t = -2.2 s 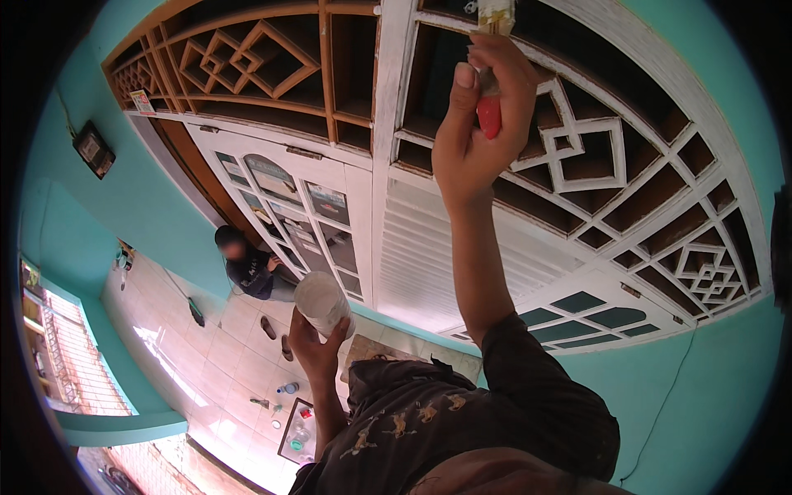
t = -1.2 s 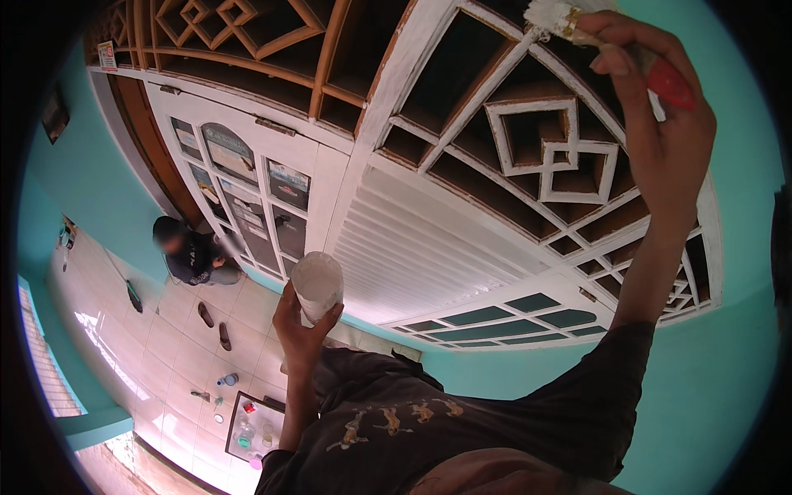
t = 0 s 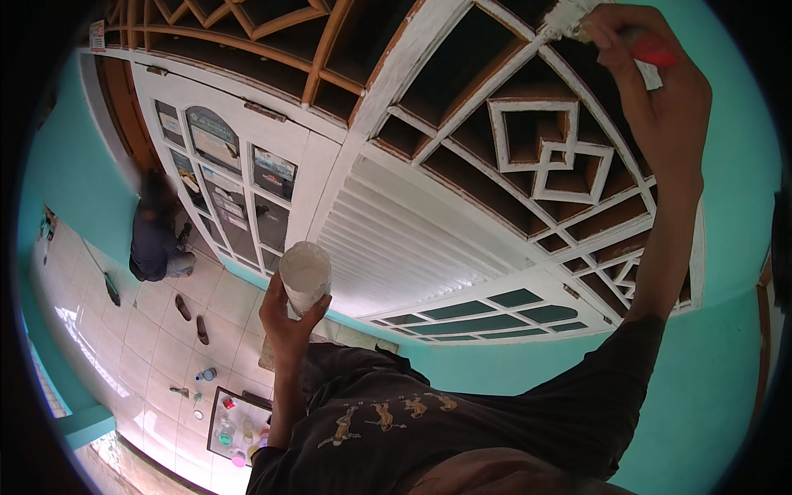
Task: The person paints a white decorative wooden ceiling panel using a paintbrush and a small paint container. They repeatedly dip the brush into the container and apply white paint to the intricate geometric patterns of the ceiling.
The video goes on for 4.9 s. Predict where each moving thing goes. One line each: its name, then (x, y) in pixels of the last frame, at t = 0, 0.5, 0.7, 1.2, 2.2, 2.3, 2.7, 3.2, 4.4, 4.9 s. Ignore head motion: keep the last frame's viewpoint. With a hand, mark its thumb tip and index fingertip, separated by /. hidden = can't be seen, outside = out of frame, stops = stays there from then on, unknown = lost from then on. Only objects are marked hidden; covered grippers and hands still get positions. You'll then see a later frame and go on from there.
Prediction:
red-handled paintbrush: (601, 33) (596, 66) (608, 55) (580, 96) (586, 102) (604, 113) (617, 111) (579, 112) (580, 17) (578, 19)
right hand: (592, 24)/(595, 29) (605, 71)/(604, 59) (607, 71)/(612, 54) (590, 120)/(599, 107) (602, 127)/(602, 111) (621, 134)/(621, 119) (628, 134)/(630, 119) (594, 127)/(592, 115) (537, 26)/(579, 41) (551, 16)/(581, 31)

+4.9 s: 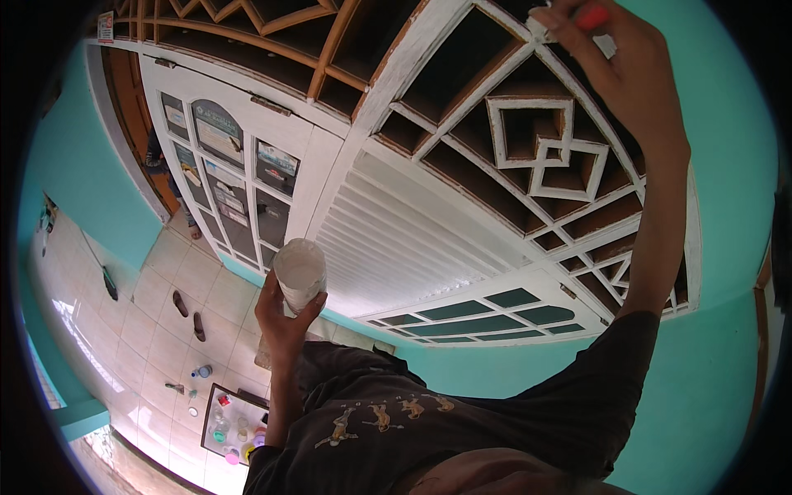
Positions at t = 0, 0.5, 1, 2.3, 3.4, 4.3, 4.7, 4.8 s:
red-handled paintbrush: (569, 19) (606, 27) (587, 15) (557, 26) hidden (443, 310) stops
small white paint cup: (300, 274) (297, 273) (293, 276) (291, 272) (353, 272) (430, 285) stops
right hand: (543, 15)/(573, 30) (589, 14)/(604, 41) (616, 16)/(586, 4) (597, 24)/(579, 17) (361, 306)/(374, 252) (415, 313)/(437, 277) stops

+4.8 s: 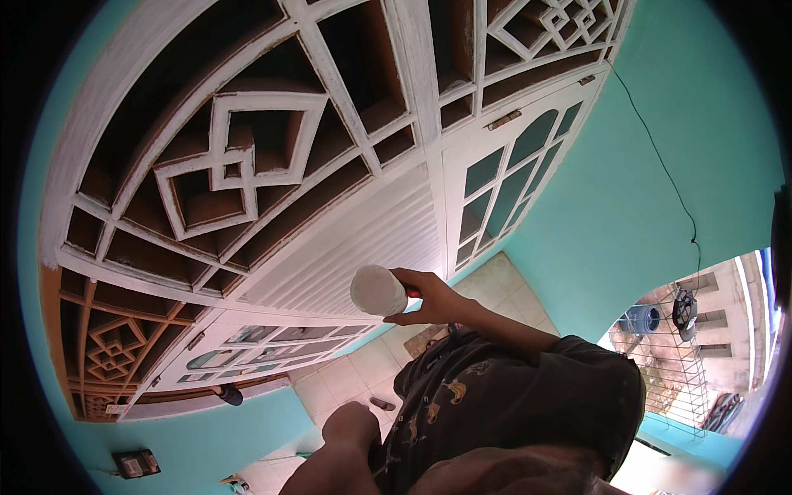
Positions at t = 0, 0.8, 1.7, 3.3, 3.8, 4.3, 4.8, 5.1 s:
red-handled paintbrush: (412, 293) (421, 290) (428, 287) hidden hidden hidden (386, 296) (391, 293)
small white paint cup: (379, 291) (387, 285) (395, 283) (388, 289) (375, 334) (360, 345) (336, 362) (336, 364)
left hand: outside outside (403, 402)/(401, 405) (384, 338)/(361, 325) (398, 349)/(348, 325) (379, 360)/(335, 347) (363, 365)/(321, 358) (362, 364)/(325, 359)
right hand: (391, 323)/(381, 277) (400, 320)/(394, 273) (405, 315)/(397, 270) (396, 322)/(385, 289) (393, 360)/(371, 322) (391, 361)/(362, 328) (380, 296)/(371, 290) (389, 294)/(381, 289)

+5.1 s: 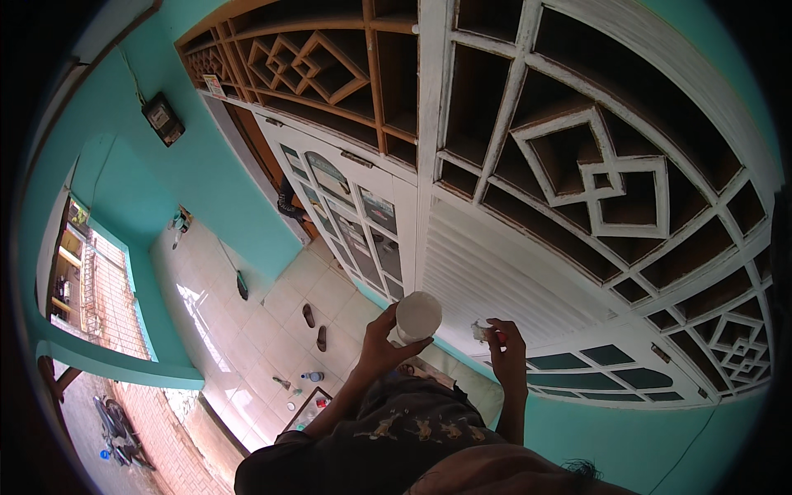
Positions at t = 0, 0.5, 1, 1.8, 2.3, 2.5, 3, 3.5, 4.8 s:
red-handled paintbrush: (491, 334) (499, 326) (525, 322) (558, 317) (516, 335) (513, 339) (501, 343) (496, 342) (511, 328)
small white paint cup: (416, 318) (412, 316) (407, 310) (425, 306) (445, 318) (450, 326) (455, 338) (457, 342) (445, 310)
left hand: (429, 342)/(415, 305) (424, 341)/(409, 305) (419, 335)/(405, 298) (429, 332)/(419, 288) (438, 339)/(438, 298) (445, 344)/(445, 300) (453, 356)/(453, 309) (452, 354)/(458, 315) (449, 338)/(437, 288)
right hand: (490, 332)/(491, 323) (508, 331)/(507, 325) (556, 336)/(555, 322) (598, 343)/(594, 320) (553, 347)/(560, 326) (536, 348)/(544, 328) (504, 350)/(507, 331) (495, 348)/(498, 332) (556, 344)/(560, 322)

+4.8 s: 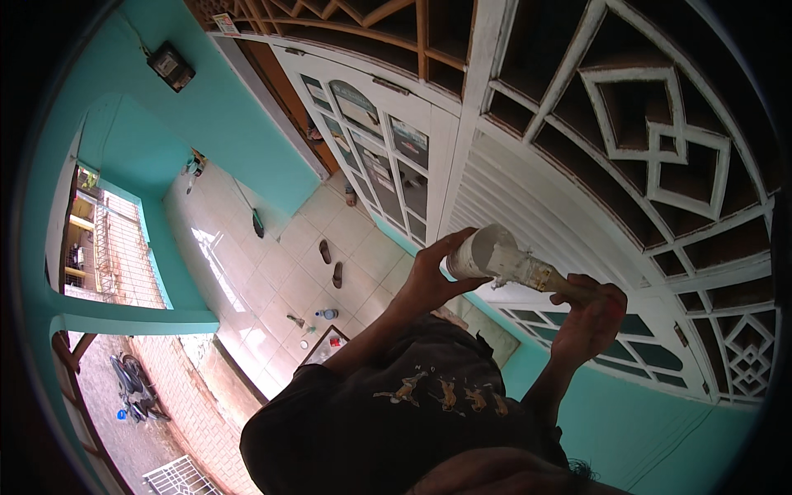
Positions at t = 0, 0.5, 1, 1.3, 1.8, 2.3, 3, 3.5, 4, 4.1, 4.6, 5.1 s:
red-handled paintbrush: (554, 281) (555, 277) (555, 278) (555, 276) (557, 278) (559, 283) (560, 281) (559, 281) (560, 284) (561, 285) (546, 267) (546, 265)
right hand: (600, 306)/(604, 281) (596, 295)/(599, 272) (597, 299)/(598, 274) (595, 297)/(598, 273) (597, 299)/(599, 276) (602, 305)/(603, 281) (605, 302)/(607, 279) (609, 307)/(611, 279) (608, 308)/(609, 281) (612, 307)/(609, 280) (605, 279)/(590, 270) (599, 274)/(585, 270)

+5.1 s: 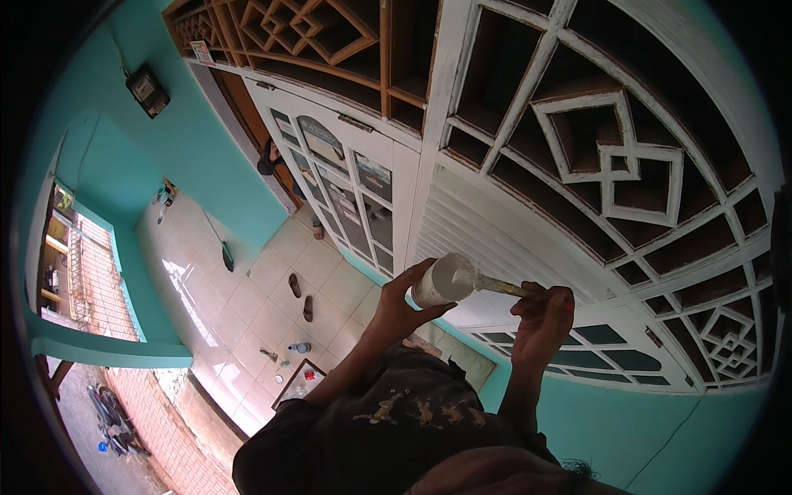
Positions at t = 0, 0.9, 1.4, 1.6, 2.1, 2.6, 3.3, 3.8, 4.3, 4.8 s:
red-handled paintbrush: (510, 290) (515, 291) (532, 282) (538, 277) (537, 276) (559, 262) (655, 196) (670, 141) (588, 15) outside
small white paint cup: (444, 281) (445, 276) (460, 260) (465, 259) (465, 256) (470, 244) (529, 222) (479, 279) (451, 292) (410, 282)
left hand: (452, 309)/(434, 261) (450, 304)/(435, 258) (464, 292)/(450, 240) (467, 292)/(453, 238) (470, 287)/(458, 235) (476, 277)/(461, 222) (532, 265)/(521, 201) (482, 313)/(471, 255) (458, 324)/(444, 271) (423, 309)/(397, 265)
right hand: (562, 294)/(549, 291) (561, 300)/(549, 291) (586, 300)/(574, 290) (591, 299)/(579, 292) (586, 294)/(574, 288) (608, 282)/(595, 274) (700, 257)/(688, 236) (718, 207)/(708, 186) (650, 71)/(637, 49) outside

